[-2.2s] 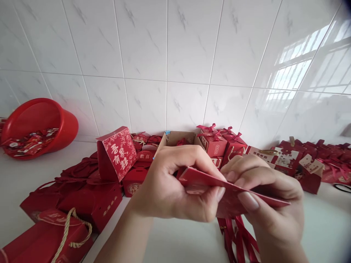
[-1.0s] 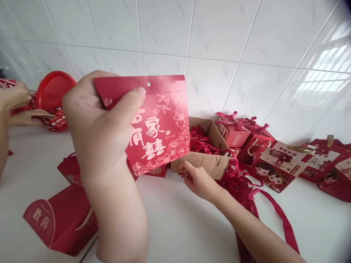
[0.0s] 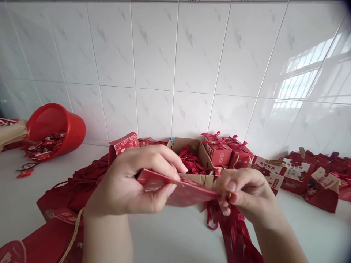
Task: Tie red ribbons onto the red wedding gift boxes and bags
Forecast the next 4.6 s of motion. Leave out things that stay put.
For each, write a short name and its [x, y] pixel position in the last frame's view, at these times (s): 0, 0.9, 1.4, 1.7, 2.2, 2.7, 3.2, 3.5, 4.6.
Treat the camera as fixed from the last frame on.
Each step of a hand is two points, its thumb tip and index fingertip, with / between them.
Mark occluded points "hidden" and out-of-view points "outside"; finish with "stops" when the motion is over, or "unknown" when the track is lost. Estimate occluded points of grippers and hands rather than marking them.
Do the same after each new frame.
red floral gift box: [181, 191] [205, 224] [212, 216] [210, 204] [220, 210] [217, 210] [222, 217] [226, 218] [207, 231]
dark red strap with gold stud: [229, 197] [228, 203] [233, 190] [221, 170] [228, 176] [228, 173] [237, 188] [251, 195] [239, 212]
left hand: [174, 181]/[178, 188] [201, 208]/[212, 227] [201, 202]/[216, 215] [202, 194]/[210, 199] [208, 197]/[220, 205] [207, 196]/[218, 201] [212, 201]/[225, 210] [215, 203]/[231, 214] [233, 243]/[238, 256]
right hand: [228, 196]/[233, 192] [229, 203]/[238, 200] [232, 192]/[239, 183] [221, 172]/[228, 166] [227, 180]/[233, 180] [228, 175]/[231, 174] [234, 188]/[234, 187] [250, 186]/[247, 187] [244, 219]/[238, 210]

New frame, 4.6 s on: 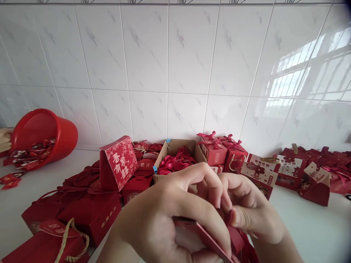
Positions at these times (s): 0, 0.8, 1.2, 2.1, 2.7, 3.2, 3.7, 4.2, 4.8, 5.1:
red floral gift box: [197, 237] [226, 240] [231, 238] [230, 234] [137, 192] [126, 206] [126, 206] [198, 237] [188, 192] [193, 193]
dark red strap with gold stud: [229, 216] [266, 220] [263, 217] [257, 200] [241, 186] [239, 189] [237, 190] [219, 210] [230, 184] [218, 176]
left hand: [224, 249]/[228, 262] [222, 227]/[230, 238] [225, 225]/[229, 232] [211, 216]/[228, 229] [201, 204]/[208, 221] [195, 224]/[197, 248] [191, 223]/[205, 242] [181, 226]/[192, 251] [186, 169]/[189, 170] [195, 164]/[195, 166]
right hand: [234, 223]/[229, 213] [272, 209]/[265, 202] [252, 197]/[254, 193] [260, 186]/[266, 183] [241, 182]/[240, 172] [242, 187]/[240, 180] [239, 182]/[235, 180] [216, 200]/[210, 220] [237, 173]/[230, 165] [221, 181]/[220, 174]

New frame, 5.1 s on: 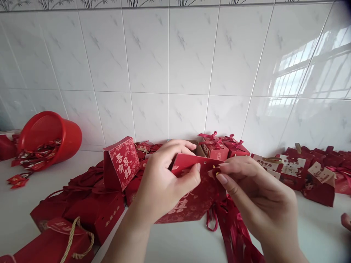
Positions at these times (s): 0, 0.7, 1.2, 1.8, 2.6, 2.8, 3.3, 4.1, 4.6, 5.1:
red floral gift box: [195, 191] [198, 178] [207, 186] [195, 170] [222, 184] [224, 188] [225, 188] [217, 181] [216, 181] [215, 189]
dark red strap with gold stud: [218, 175] [215, 177] [224, 189] [220, 170] [277, 163] [266, 160] [238, 181] [258, 201] [261, 202] [258, 204]
left hand: [197, 163]/[196, 165] [200, 173]/[209, 174] [224, 198]/[211, 189] [196, 161]/[188, 171] [220, 192]/[217, 199] [223, 198]/[221, 205] [224, 199]/[223, 205] [224, 200]/[220, 199] stops
right hand: [222, 180]/[221, 173] [221, 181]/[223, 189] [219, 188]/[233, 195] [217, 175]/[222, 166] unknown

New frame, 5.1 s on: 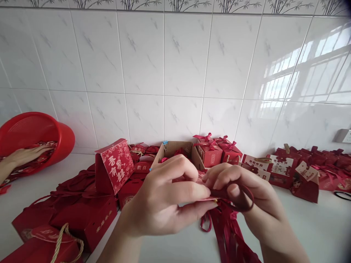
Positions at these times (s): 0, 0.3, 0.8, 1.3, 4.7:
red floral gift box: [206, 190] [205, 186] [198, 187] [195, 185] [105, 159]
red floral gift box: [114, 166] [114, 166] [114, 166] [114, 166] [164, 154]
dark red strap with gold stud: [244, 202] [240, 208] [235, 202] [226, 191] hidden
left hand: [212, 201]/[211, 201] [206, 195]/[209, 192] [209, 191]/[207, 189] [203, 186]/[204, 186] [167, 150]/[140, 124]
right hand: [229, 188]/[220, 196] [218, 194]/[220, 191] [219, 191]/[214, 192] [218, 188]/[208, 182] unknown

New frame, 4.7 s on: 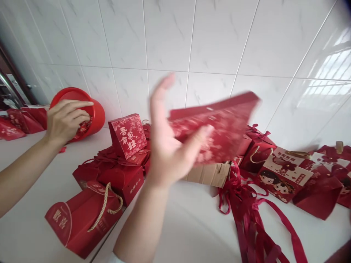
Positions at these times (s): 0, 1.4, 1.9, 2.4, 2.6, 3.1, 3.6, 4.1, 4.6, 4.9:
red floral gift box: [211, 131] hidden hidden [182, 165] [206, 176] [233, 184] [236, 192] [251, 176] [240, 141] [260, 159]
dark red strap with gold stud: hidden [201, 144] [219, 133] [251, 125] [249, 125] [240, 131] [250, 147] [272, 161] [289, 175] [260, 160]

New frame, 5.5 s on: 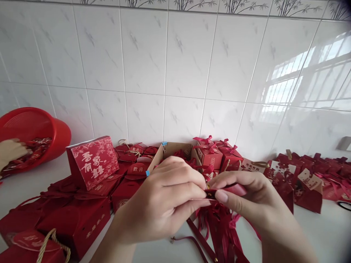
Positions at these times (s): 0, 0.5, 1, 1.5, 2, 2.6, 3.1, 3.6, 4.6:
red floral gift box: [206, 196] [197, 215] [199, 244] [202, 245] [196, 231] [201, 224] [194, 211] [199, 200] [238, 199]
dark red strap with gold stud: [230, 191] [226, 185] [212, 191] [208, 184] [201, 179] [204, 171] [258, 169] [248, 196] [282, 225]
left hand: [209, 200]/[211, 206] [207, 195]/[206, 199] [205, 218]/[201, 218] [210, 228]/[204, 226] [205, 208]/[201, 214] [207, 201]/[204, 210] [189, 173]/[187, 176] [195, 175]/[197, 176] [243, 238]/[217, 207]
right hand: [214, 197]/[211, 195] [208, 196]/[210, 185] [229, 193]/[217, 206] [219, 193]/[203, 204] [214, 181]/[202, 185] [207, 175]/[206, 175] [251, 165]/[249, 165] [226, 185]/[226, 184] [238, 209]/[274, 189]

